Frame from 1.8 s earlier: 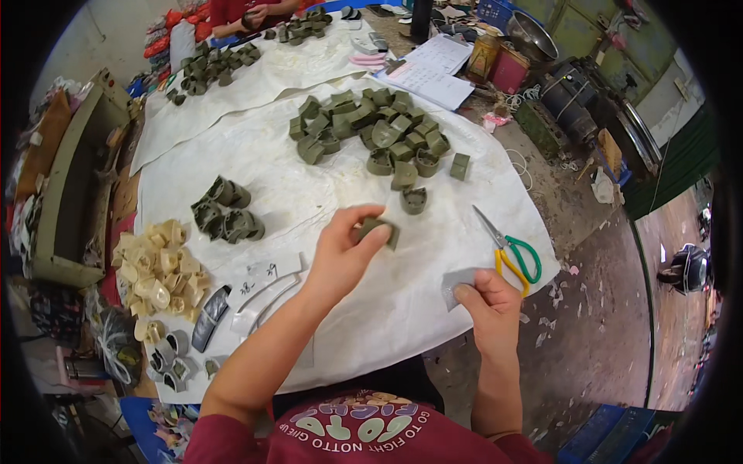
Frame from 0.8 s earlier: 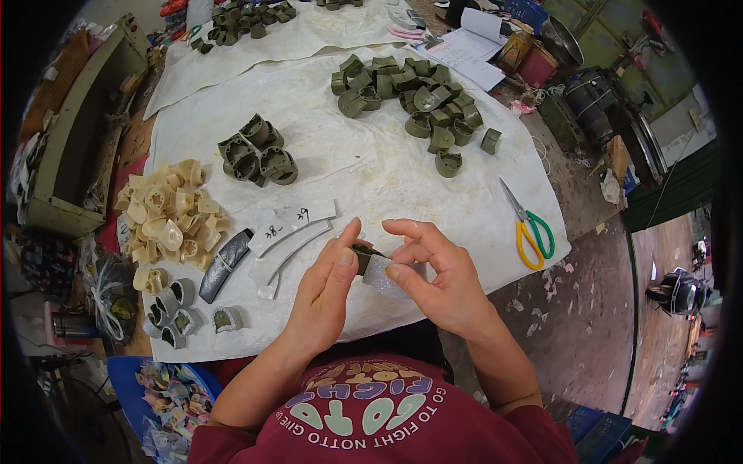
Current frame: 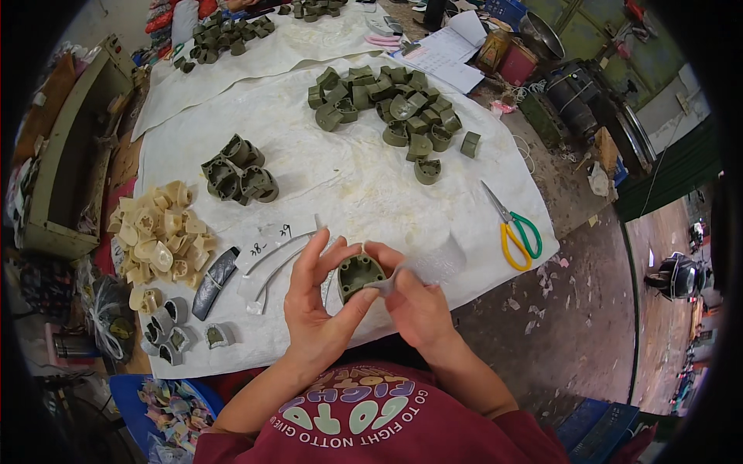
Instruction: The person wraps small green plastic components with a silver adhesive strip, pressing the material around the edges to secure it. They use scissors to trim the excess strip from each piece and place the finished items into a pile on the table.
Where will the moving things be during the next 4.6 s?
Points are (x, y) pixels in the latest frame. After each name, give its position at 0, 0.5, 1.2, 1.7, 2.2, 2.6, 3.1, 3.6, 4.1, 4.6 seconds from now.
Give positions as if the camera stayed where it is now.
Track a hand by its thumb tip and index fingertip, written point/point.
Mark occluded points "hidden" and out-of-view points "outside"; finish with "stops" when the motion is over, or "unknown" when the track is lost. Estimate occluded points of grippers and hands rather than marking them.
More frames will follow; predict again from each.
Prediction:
green plastic heel piece: (361, 276) (373, 290) (371, 274) (355, 277) (373, 300) (355, 280) (352, 283) (351, 273) (354, 285) (354, 272)
silver glitter strip: (420, 266) (402, 278) (403, 266) (379, 278) (395, 301) (368, 274) (361, 276) (352, 271) (347, 287) (347, 271)
left hand: (372, 296)/(324, 231) (380, 313)/(354, 241) (375, 307)/(353, 246) (371, 298)/(354, 269) (380, 330)/(376, 287) (370, 308)/(361, 258) (351, 302)/(358, 259) (350, 300)/(343, 254) (339, 297)/(341, 254) (323, 261)/(346, 241)
right hand: (399, 271)/(381, 266) (403, 276)/(396, 274) (394, 272)/(390, 252) (377, 284)/(379, 271) (389, 275)/(384, 269) (366, 296)/(373, 284) (359, 303)/(367, 293) (361, 292)/(370, 280) (361, 295)/(354, 258) (362, 262)/(362, 240)

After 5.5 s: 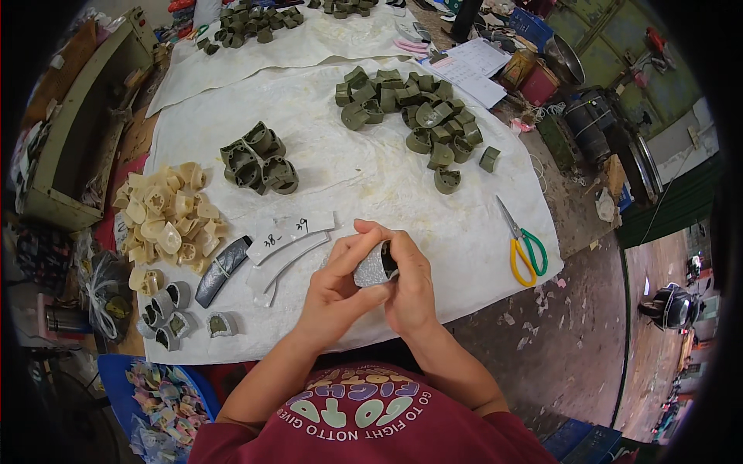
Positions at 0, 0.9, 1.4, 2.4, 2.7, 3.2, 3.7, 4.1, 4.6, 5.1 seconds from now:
green plastic heel piece: (376, 266) (367, 267) (367, 271) (371, 296) (360, 266) (367, 255) (375, 283) (364, 268) (353, 269) (291, 294)
silver glitter strip: (370, 268) (364, 267) (364, 271) (359, 296) (357, 262) (350, 266) (374, 298) (366, 282) (352, 281) (280, 304)
left hand: (384, 291)/(382, 235) (380, 299)/(352, 228) (377, 297)/(352, 227) (344, 294)/(347, 223) (362, 270)/(352, 233) (369, 297)/(348, 225) (347, 289)/(346, 227) (338, 278)/(331, 220) (330, 250)/(344, 220) (321, 251)/(334, 234)
right hand: (402, 237)/(366, 230) (389, 246)/(361, 238) (384, 256)/(362, 229) (379, 275)/(360, 274) (372, 274)/(367, 252) (377, 265)/(374, 231) (355, 307)/(349, 260) (359, 304)/(352, 247) (369, 257)/(348, 243) (338, 265)/(326, 247)

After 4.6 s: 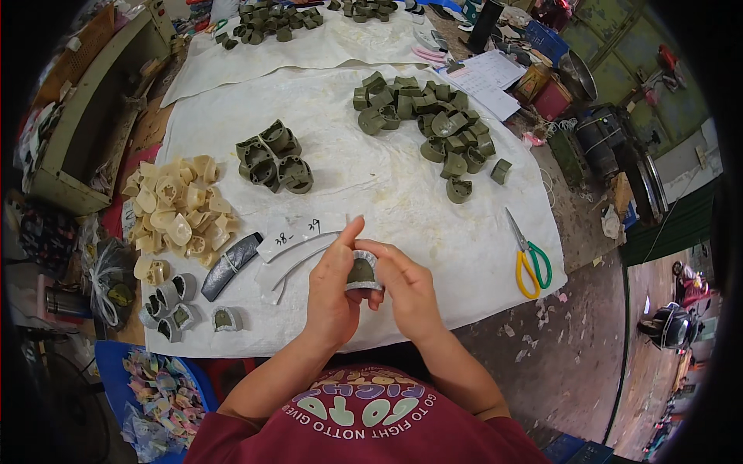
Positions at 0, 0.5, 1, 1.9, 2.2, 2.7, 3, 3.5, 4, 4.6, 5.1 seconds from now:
green plastic heel piece: (362, 273) (300, 293) (247, 309) (240, 268) stops
silver glitter strip: (363, 284) (289, 303) (228, 315) (233, 266) stops
silver-wrapped green heel piece: (185, 317) (185, 317) (185, 317) (185, 317) (185, 321) (297, 301) (307, 290) (310, 285) (309, 294) (305, 293) (299, 281)
left hand: (344, 253)/(358, 224) (334, 253)/(347, 237) (237, 316)/(226, 287) (213, 319)/(165, 307) (208, 321)/(164, 311) (324, 309)/(273, 257) (322, 318)/(291, 248) (280, 290)/(304, 243) (281, 269)/(310, 244) (272, 264)/(303, 242) (284, 264)/(300, 239)
right hand: (381, 262)/(361, 247) (349, 268)/(338, 249) (305, 288)/(295, 275) (339, 287)/(332, 281) (326, 298)/(320, 288) (299, 324)/(287, 268) (317, 311)/(305, 263) (314, 307)/(315, 258) (308, 318)/(307, 269) (318, 294)/(303, 268) (315, 281)/(297, 263)

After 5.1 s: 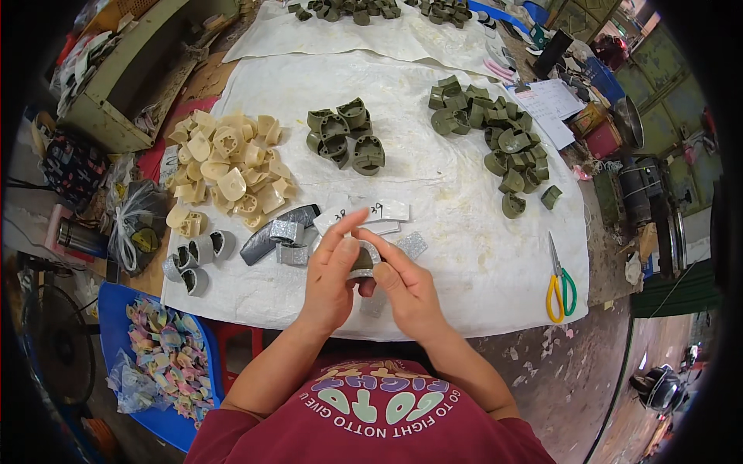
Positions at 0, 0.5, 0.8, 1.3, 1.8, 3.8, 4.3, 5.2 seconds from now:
silver-wrapped green heel piece: (362, 260) (350, 266) (210, 273) (224, 282) stops
silver glitter strip: (409, 246) (409, 246) (409, 246) (409, 246) (431, 265) (573, 296) (559, 306) (432, 299)
green plastic heel piece: (550, 197) (550, 197) (550, 197) (550, 197) (550, 197) (550, 197) (559, 236) (412, 278)
left hand: (353, 240)/(370, 218) (350, 259)/(356, 234) (223, 276)/(204, 253) (238, 289)/(212, 269) (421, 267)/(423, 256) (544, 197)/(550, 174) (546, 248)/(566, 229) (402, 288)/(417, 241)
right hand: (378, 263)/(362, 242) (365, 267)/(355, 248) (412, 264)/(413, 245) (416, 247)/(415, 224) (459, 268)/(466, 263) (568, 296)/(568, 287) (550, 310)/(550, 300) (436, 297)/(451, 245)

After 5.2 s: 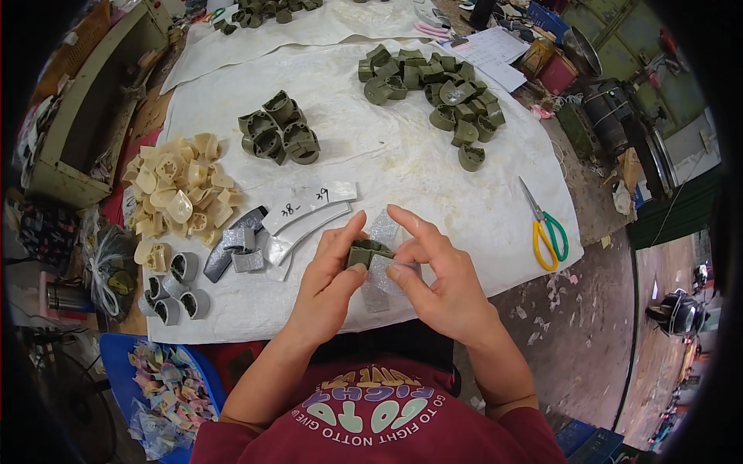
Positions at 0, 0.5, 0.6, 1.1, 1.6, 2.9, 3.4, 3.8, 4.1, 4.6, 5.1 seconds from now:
silver glitter strip: (387, 274) (406, 269) (415, 265) (442, 248) (447, 244) (437, 276) (427, 266) (414, 259) (417, 262) (413, 255) (408, 282)
green plastic heel piece: (367, 256) (383, 256) (381, 256) (409, 259) (420, 266) (415, 279) (419, 269) (409, 265) (413, 268) (421, 253) (419, 279)
left hand: (360, 270)/(364, 216) (386, 274)/(381, 210) (390, 269)/(376, 205) (414, 282)/(361, 207) (423, 292)/(391, 216) (425, 311)/(419, 268) (414, 304)/(414, 262) (406, 291)/(406, 247) (403, 292)/(417, 245) (405, 284)/(410, 243) (409, 287)/(416, 254)
right hand: (397, 271)/(396, 210) (412, 271)/(413, 214) (416, 263)/(421, 212) (446, 260)/(428, 249) (444, 261)/(432, 242) (442, 265)/(436, 236) (438, 281)/(437, 265) (421, 290)/(428, 278) (424, 289)/(435, 281) (421, 280)/(438, 258) (421, 285)/(422, 253)

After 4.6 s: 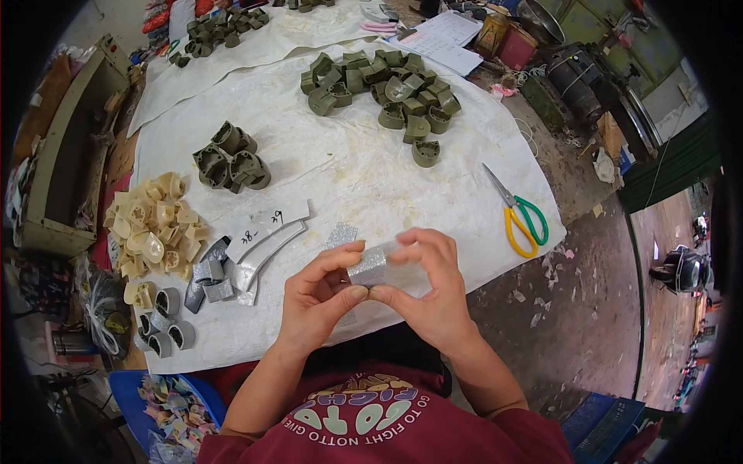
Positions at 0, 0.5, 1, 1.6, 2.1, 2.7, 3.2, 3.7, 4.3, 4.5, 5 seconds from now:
silver glitter strip: (371, 266) (370, 293) (522, 263) (554, 273) (486, 249) (350, 276) (337, 260) (348, 272) (338, 267) (327, 270) (330, 291)
green plastic heel piece: (371, 266) (373, 292) (523, 263) (555, 273) (487, 249) (361, 269) (346, 258) (354, 272) (345, 265) (340, 265) (345, 286)
left hand: (361, 298)/(358, 257) (363, 302)/(366, 267) (468, 276)/(473, 225) (468, 339)/(487, 290) (444, 311)/(452, 277) (364, 295)/(348, 228) (363, 284)/(323, 208) (373, 297)/(329, 222) (351, 287)/(307, 216) (342, 288)/(307, 216) (313, 296)/(321, 217)
right hand: (376, 292)/(390, 268) (379, 296)/(374, 264) (536, 264)/(528, 258) (572, 277)/(564, 262) (503, 251)/(499, 235) (374, 241)/(346, 227) (349, 251)/(333, 237) (368, 237)/(340, 244) (355, 252)/(333, 228) (354, 254)/(329, 235) (358, 266)/(327, 262)

